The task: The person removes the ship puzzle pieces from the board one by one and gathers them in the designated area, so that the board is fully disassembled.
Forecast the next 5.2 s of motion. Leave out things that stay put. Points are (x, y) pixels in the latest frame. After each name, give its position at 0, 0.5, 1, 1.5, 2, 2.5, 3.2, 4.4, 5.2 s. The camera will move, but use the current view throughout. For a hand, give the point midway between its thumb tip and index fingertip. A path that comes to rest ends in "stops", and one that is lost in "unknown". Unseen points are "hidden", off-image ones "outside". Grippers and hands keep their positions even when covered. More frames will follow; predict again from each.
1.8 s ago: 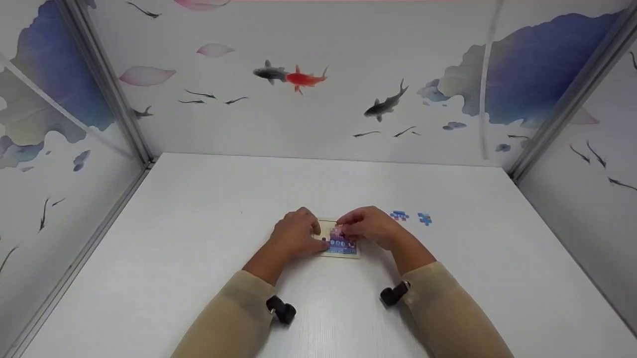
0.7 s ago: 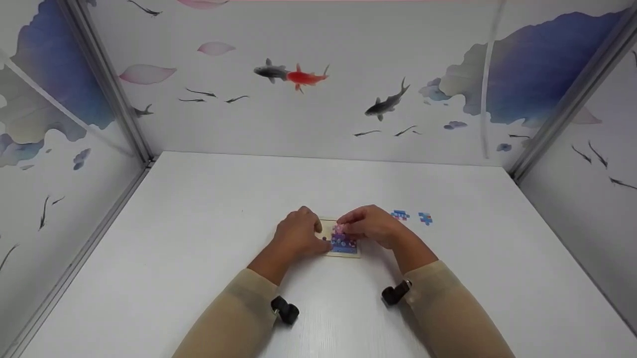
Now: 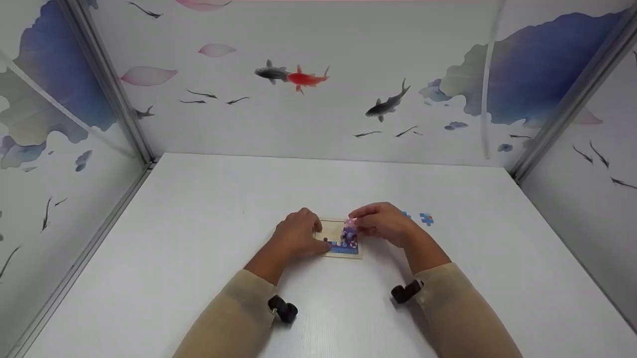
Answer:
pink and purple puzzle piece: (350, 228) (376, 220) (403, 224) (408, 235) (406, 238) stops
right hand: (357, 220) (381, 217) (409, 219) (412, 227) (413, 227) (405, 225) (371, 224) (360, 234) (359, 234)

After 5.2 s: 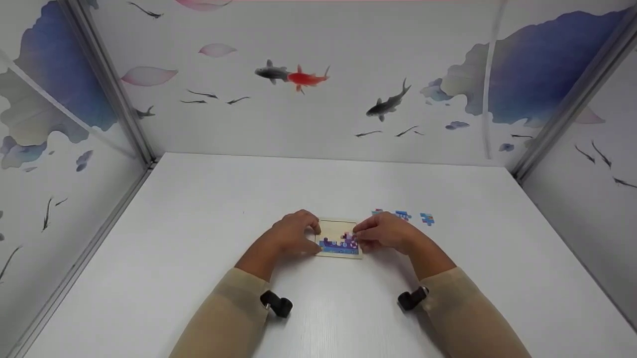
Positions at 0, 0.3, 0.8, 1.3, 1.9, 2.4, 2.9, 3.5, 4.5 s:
dark purple and white puzzle piece: (349, 237) (349, 236) (350, 236) (354, 233) (407, 228) (430, 238) (432, 239) (433, 237) hidden
right hand: (359, 235) (360, 233) (361, 233) (365, 228) (415, 221) (439, 230) (439, 232) (441, 230) (416, 221)

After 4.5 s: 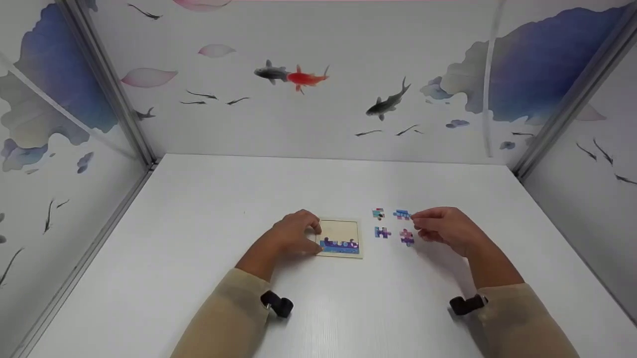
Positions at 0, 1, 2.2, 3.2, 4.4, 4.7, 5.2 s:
right hand: (416, 220) (338, 229) (335, 240) (337, 238) (338, 237) (339, 238) (343, 236)

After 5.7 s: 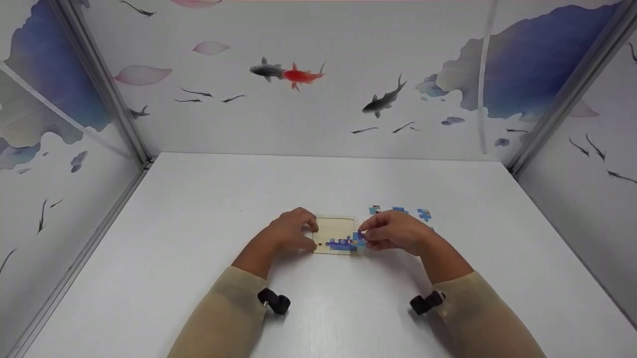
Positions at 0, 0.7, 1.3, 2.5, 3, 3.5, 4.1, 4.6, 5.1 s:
blue corner puzzle piece: (359, 240) (381, 255) stops
right hand: (367, 235) (388, 249) (389, 250) (387, 242) (363, 243) (344, 235) (347, 242) stops

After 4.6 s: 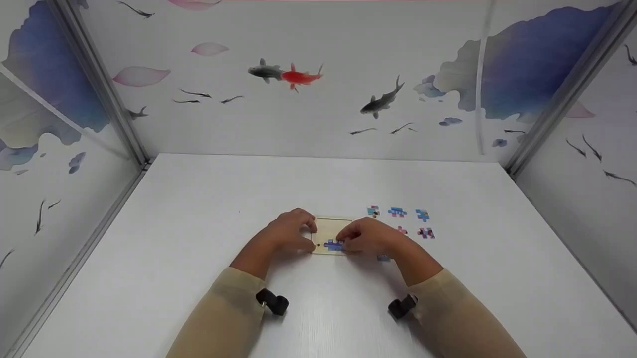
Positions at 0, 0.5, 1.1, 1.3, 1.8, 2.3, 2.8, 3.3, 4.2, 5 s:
blue and purple edge puzzle piece: (334, 245) (335, 244) (334, 244) (333, 243) (343, 238) (391, 245) (403, 254) stops
right hand: (346, 243) (347, 242) (347, 243) (347, 241) (356, 233) (401, 239) (413, 250) (418, 253) (397, 239) (353, 229)

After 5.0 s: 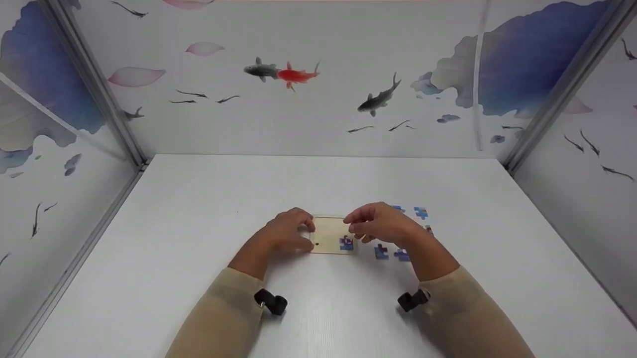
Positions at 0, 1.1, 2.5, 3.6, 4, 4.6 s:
blue corner puzzle piece with lifebuoy: (346, 243) (346, 243) (346, 243) (425, 249) (431, 253) (434, 254)
right hand: (352, 227) (352, 238) (354, 235) (428, 241) (436, 245) (438, 248)

